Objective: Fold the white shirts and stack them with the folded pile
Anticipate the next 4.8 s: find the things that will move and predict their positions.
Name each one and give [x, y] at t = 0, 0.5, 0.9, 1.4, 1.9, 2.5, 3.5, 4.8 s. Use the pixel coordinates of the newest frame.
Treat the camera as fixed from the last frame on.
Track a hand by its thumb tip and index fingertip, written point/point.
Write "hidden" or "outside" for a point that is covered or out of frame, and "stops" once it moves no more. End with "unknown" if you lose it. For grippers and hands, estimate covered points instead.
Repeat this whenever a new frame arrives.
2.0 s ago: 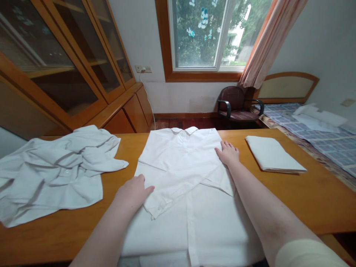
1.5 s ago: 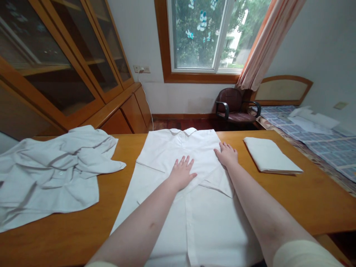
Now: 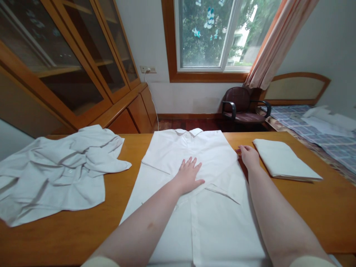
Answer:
left hand: [204, 182]/[202, 164] [190, 196]/[189, 178] [153, 198]/[150, 196] [146, 184]/[144, 182] [138, 179]/[138, 179] [141, 179]/[141, 180] [144, 180]/[141, 181] [164, 188]/[165, 174]
right hand: [241, 147]/[237, 148] [241, 145]/[237, 149] [241, 145]/[237, 150] [239, 147]/[236, 150] [231, 151]/[231, 154] [232, 152]/[232, 154] [234, 151]/[234, 153] [216, 157]/[218, 148]

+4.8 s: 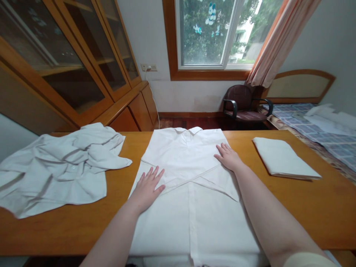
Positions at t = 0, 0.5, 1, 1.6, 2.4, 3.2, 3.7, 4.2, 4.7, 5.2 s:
white collared button-up shirt: [191, 194] [191, 194] [191, 193] [192, 201] [192, 200] [193, 200] [192, 198] stops
left hand: [163, 185]/[164, 171] [158, 184]/[150, 169] [202, 165]/[201, 153] unknown
right hand: [215, 155]/[217, 146] [222, 150]/[228, 144] [223, 150]/[230, 143] [204, 164]/[200, 155] [216, 140]/[225, 134] [215, 138]/[223, 134] [214, 138]/[222, 135] unknown

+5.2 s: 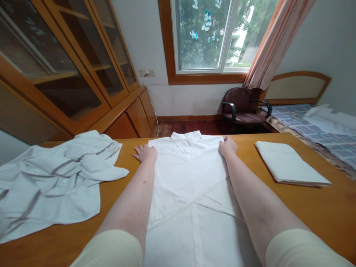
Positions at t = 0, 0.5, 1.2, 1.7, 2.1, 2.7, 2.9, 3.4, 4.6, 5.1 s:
white collared button-up shirt: [194, 208] [194, 207] [194, 210] [195, 211] [195, 200] [196, 196] [197, 195] [197, 194] [197, 196] [198, 198]
left hand: [152, 146]/[145, 145] [155, 146]/[151, 143] [151, 139]/[150, 140] [155, 181]/[159, 168] [160, 165]/[165, 155] [160, 161]/[160, 154] [152, 160]/[149, 155] [162, 161]/[161, 158] [154, 156]/[154, 153] [146, 158]/[145, 154]
right hand: [221, 141]/[226, 136] [219, 141]/[220, 141] [227, 136]/[226, 137] [227, 176]/[223, 171] [225, 162]/[221, 153] [230, 155]/[226, 150] [235, 151]/[233, 147] [223, 158]/[222, 154] [233, 151]/[233, 149] [243, 153]/[242, 149]

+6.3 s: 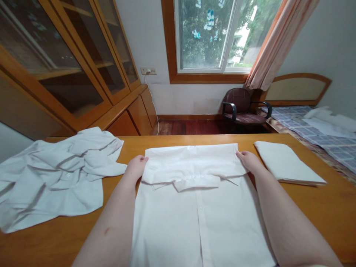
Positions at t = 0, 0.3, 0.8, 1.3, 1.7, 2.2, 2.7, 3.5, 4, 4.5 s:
left hand: [147, 158]/[147, 161] [149, 163]/[147, 166] [154, 154]/[153, 155] [153, 161]/[148, 150] [152, 161]/[154, 153] [151, 162]/[146, 149] [146, 152]/[148, 150] [146, 153]/[147, 149] [152, 152]/[153, 150] [148, 151]/[150, 151]
right hand: [237, 153]/[239, 159] [237, 157]/[239, 162] [233, 152]/[233, 151] [236, 156]/[236, 147] [233, 155]/[231, 148] [237, 158]/[231, 148] [237, 150]/[236, 148] [237, 149]/[237, 148] [236, 149]/[236, 148] [234, 151]/[234, 149]

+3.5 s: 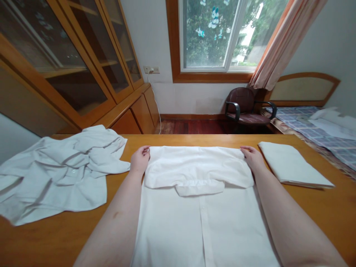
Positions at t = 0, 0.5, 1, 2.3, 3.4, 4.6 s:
right hand: [241, 150]/[241, 148] [240, 150]/[239, 148] [238, 152]/[238, 149] [240, 151]/[241, 145] [237, 151]/[240, 156] [237, 152]/[240, 152]

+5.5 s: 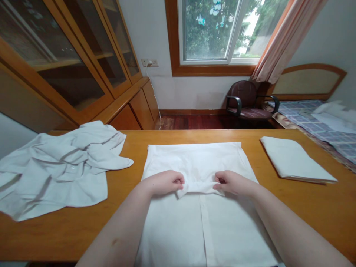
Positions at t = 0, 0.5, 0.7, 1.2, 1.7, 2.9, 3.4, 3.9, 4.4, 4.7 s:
left hand: [183, 187]/[182, 189] [184, 189]/[180, 187] [183, 188]/[181, 182] [183, 183]/[187, 185] [195, 202]/[189, 194] [186, 184]/[188, 186] [187, 184]/[185, 188] [188, 190]/[184, 195] [183, 184]/[186, 184] [186, 207]/[190, 200]
right hand: [215, 187]/[220, 187] [214, 183]/[219, 186] [214, 183]/[218, 185] [217, 183]/[212, 184] [214, 185]/[216, 188] [212, 188]/[213, 188] [211, 181]/[215, 185] [217, 184]/[220, 189] [219, 183]/[220, 183] [222, 196]/[218, 191]

